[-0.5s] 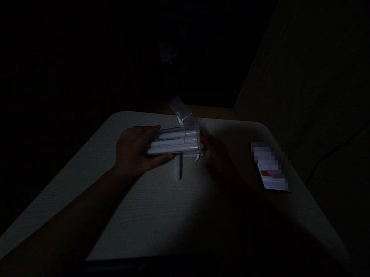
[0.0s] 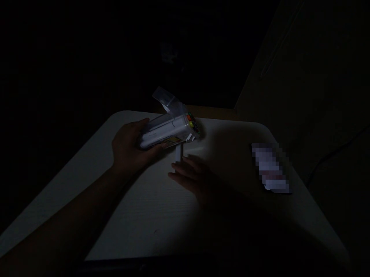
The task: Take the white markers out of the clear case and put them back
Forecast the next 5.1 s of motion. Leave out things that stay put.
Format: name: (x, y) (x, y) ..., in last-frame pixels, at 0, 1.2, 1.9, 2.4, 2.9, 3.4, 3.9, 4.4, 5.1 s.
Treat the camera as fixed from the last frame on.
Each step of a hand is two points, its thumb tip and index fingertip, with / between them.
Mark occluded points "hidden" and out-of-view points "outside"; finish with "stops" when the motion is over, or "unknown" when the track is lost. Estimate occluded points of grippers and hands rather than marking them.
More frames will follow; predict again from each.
clear plastic marker case: (168, 131) (170, 137) (174, 144) (174, 142) (174, 142) (176, 143) (181, 134) (184, 133) (178, 130)
white marker with dark ends: (179, 155) (229, 138) (221, 134) (175, 135) hidden hidden hidden hidden hidden
left hand: (166, 146)/(149, 121) (169, 153)/(156, 124) (170, 157)/(163, 129) (170, 157)/(161, 128) (170, 157)/(161, 128) (175, 159)/(165, 130) (169, 155)/(167, 131) stops
right hand: (190, 183)/(171, 175) (253, 135)/(244, 127) (249, 135)/(256, 119) (205, 160)/(202, 135) (202, 163)/(204, 134) (212, 135)/(199, 135) (203, 103)/(197, 94) (206, 102)/(208, 87) (191, 142)/(184, 99)

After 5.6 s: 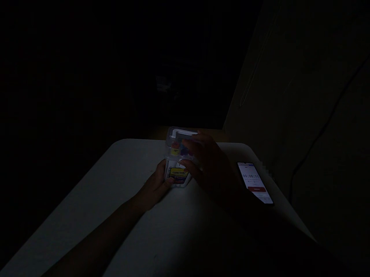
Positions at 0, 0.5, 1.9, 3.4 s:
left hand: (173, 178)/(171, 158) (175, 178)/(175, 159) (174, 179)/(173, 163) (179, 183)/(175, 162)

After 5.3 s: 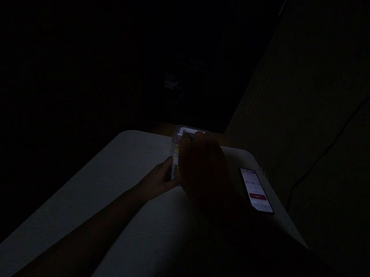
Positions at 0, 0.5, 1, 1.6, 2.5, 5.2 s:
left hand: (182, 178)/(183, 162) (182, 181)/(181, 164) (184, 181)/(180, 164) (183, 180)/(180, 163) (182, 181)/(181, 161) (167, 161)/(171, 147)

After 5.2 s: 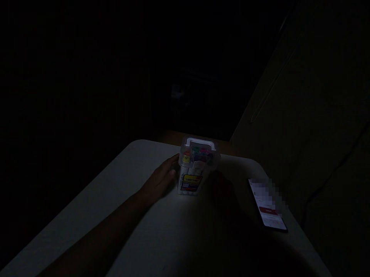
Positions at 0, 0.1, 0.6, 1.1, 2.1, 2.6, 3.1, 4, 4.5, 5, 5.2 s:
clear plastic marker case: (195, 166) (195, 166) (195, 167) (195, 167) (194, 168) (198, 166) (199, 169) (189, 168) (188, 170) (187, 175) (187, 175)
left hand: (175, 171)/(179, 157) (183, 182)/(185, 159) (189, 192)/(189, 173) (191, 192)/(190, 172) (190, 193)/(190, 174) (190, 195)/(191, 172) (190, 196)/(193, 169) (185, 185)/(181, 157) (184, 182)/(180, 159) (183, 183)/(181, 163) (182, 182)/(181, 162)
right hand: (207, 184)/(210, 175) (208, 184)/(210, 173) (210, 166)/(209, 146) (208, 174)/(198, 163) (206, 177)/(199, 167) (211, 147)/(207, 128) (205, 142)/(203, 149) (208, 158)/(202, 144) (211, 168)/(206, 156) (202, 178)/(203, 169) (207, 176)/(204, 167)

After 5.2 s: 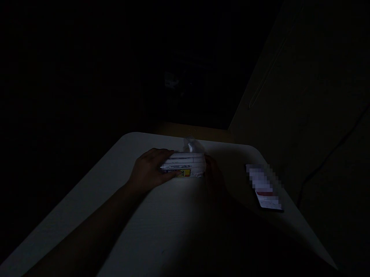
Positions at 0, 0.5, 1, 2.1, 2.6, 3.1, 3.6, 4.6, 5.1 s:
white marker with yellow ends: hidden hidden hidden hidden hidden hidden (186, 164) (189, 166) (209, 166)
right hand: (203, 164)/(200, 156) (208, 167)/(205, 162) (207, 167)/(203, 161) (213, 164)/(207, 161) (207, 168)/(202, 161) (209, 168)/(205, 161) (209, 166)/(204, 161) (208, 169)/(203, 159) (211, 167)/(214, 161)

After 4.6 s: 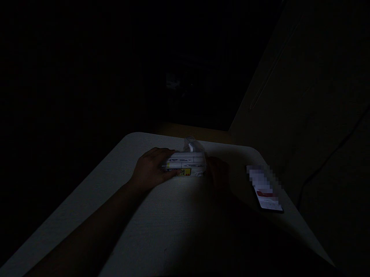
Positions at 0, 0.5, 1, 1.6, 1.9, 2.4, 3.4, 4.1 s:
white marker with orange ends: hidden hidden hidden hidden hidden hidden (190, 164) (207, 164)
white marker with yellow ends: (190, 165) (210, 166) (218, 163) (221, 163) (216, 160) stops
right hand: (208, 169)/(204, 160) (212, 168)/(214, 161) (218, 165)/(222, 157) (220, 166)/(222, 159) (215, 168)/(215, 157) (210, 176)/(202, 166) (216, 168)/(213, 163) (212, 169)/(214, 161)

